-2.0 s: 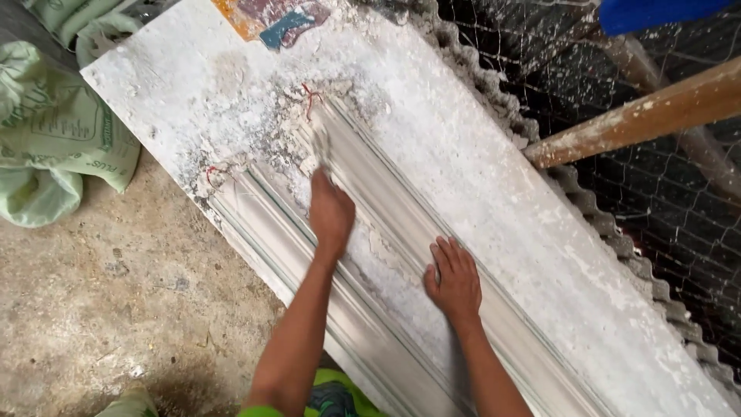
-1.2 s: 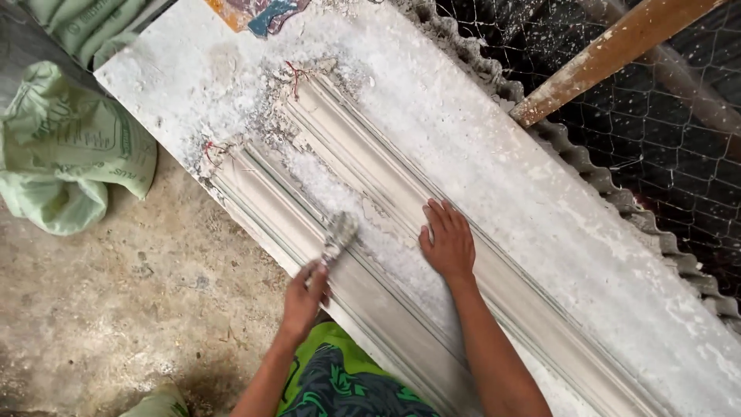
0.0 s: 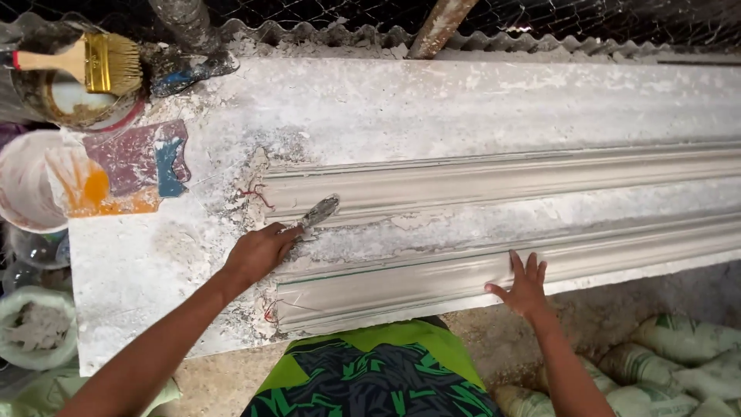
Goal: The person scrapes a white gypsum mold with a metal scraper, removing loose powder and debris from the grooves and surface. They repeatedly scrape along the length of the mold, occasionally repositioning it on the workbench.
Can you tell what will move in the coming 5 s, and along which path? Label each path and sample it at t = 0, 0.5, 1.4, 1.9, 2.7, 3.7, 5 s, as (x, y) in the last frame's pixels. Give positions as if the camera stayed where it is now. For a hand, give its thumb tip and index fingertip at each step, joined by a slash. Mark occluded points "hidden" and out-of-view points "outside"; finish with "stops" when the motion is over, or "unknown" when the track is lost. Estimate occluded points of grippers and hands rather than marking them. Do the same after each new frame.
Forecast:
metal scraper with patterned handle: (309, 220) (324, 220) (390, 211) (453, 203) (522, 200) (665, 188) outside
left hand: (288, 243)/(302, 232) (301, 246)/(315, 235) (374, 230)/(385, 223) (434, 222)/(444, 215) (509, 215)/(515, 206) (653, 204)/(655, 195) outside
right hand: (484, 287)/(512, 253) (484, 285)/(512, 255) (485, 284)/(513, 255) (488, 283)/(515, 250) (626, 263)/(657, 233) (646, 261)/(662, 231) outside

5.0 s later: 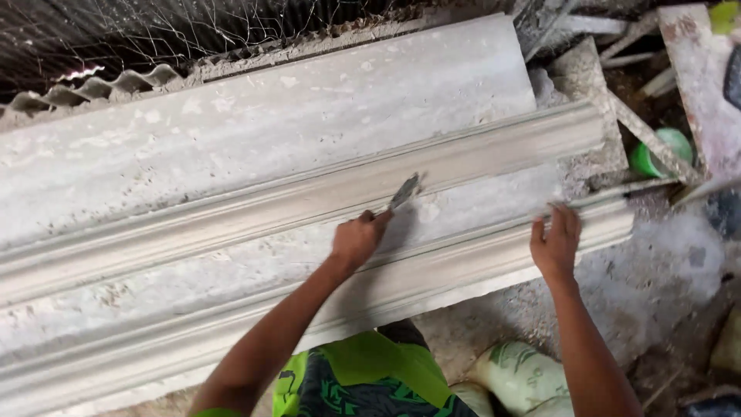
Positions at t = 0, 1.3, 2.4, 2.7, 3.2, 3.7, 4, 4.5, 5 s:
metal scraper with patterned handle: (397, 199) (528, 161) (587, 149) (459, 217) (305, 331) outside outside outside outside
left hand: (380, 225)/(392, 213) (512, 187)/(522, 177) (573, 171)/(581, 163) (449, 246)/(450, 223) (308, 360)/(306, 342) outside outside outside outside
right hand: (538, 217)/(549, 206) (577, 201)/(583, 188) (574, 211)/(586, 192) (574, 213)/(590, 192) (529, 224)/(543, 208) (168, 396)/(150, 389) outside outside outside

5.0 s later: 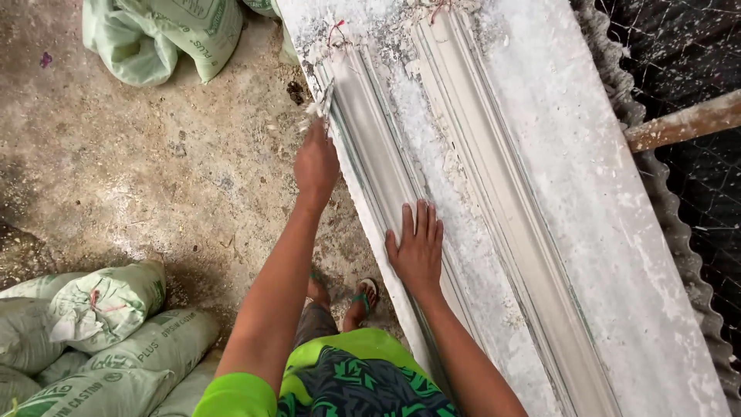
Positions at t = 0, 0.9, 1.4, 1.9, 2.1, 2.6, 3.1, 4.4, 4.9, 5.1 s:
metal scraper with patterned handle: (323, 107) (315, 211) (340, 177) (407, 319) (404, 304) outside outside outside outside outside
left hand: (327, 142)/(321, 122) (300, 231)/(303, 213) (312, 163)/(327, 177) (377, 303)/(389, 318) (380, 290)/(387, 298) outside outside outside outside outside
right hand: (389, 232)/(406, 205) (387, 233)/(406, 205) (367, 330)/(392, 335) (324, 385)/(332, 388) outside outside outside outside outside outside

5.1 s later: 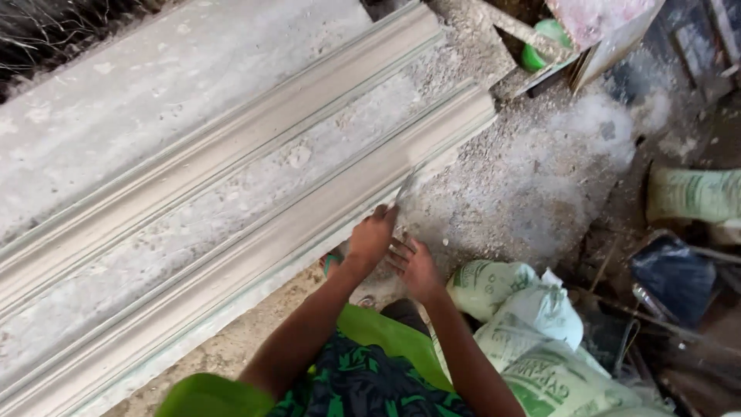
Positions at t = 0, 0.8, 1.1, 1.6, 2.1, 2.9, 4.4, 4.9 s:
metal scraper with patterned handle: (401, 192) (478, 147) (446, 162) (481, 166) (485, 184) (334, 349) outside outside
left hand: (387, 227)/(395, 211) (480, 177)/(484, 157) (449, 189)/(451, 178) (489, 173)/(487, 161) (474, 183)/(479, 170) (358, 352)/(333, 355) outside outside
right hand: (414, 241)/(404, 237) (494, 143)/(473, 141) (506, 129)/(487, 129) (529, 103)/(510, 107) (496, 113)/(481, 113) (426, 183)/(425, 185) outside outside

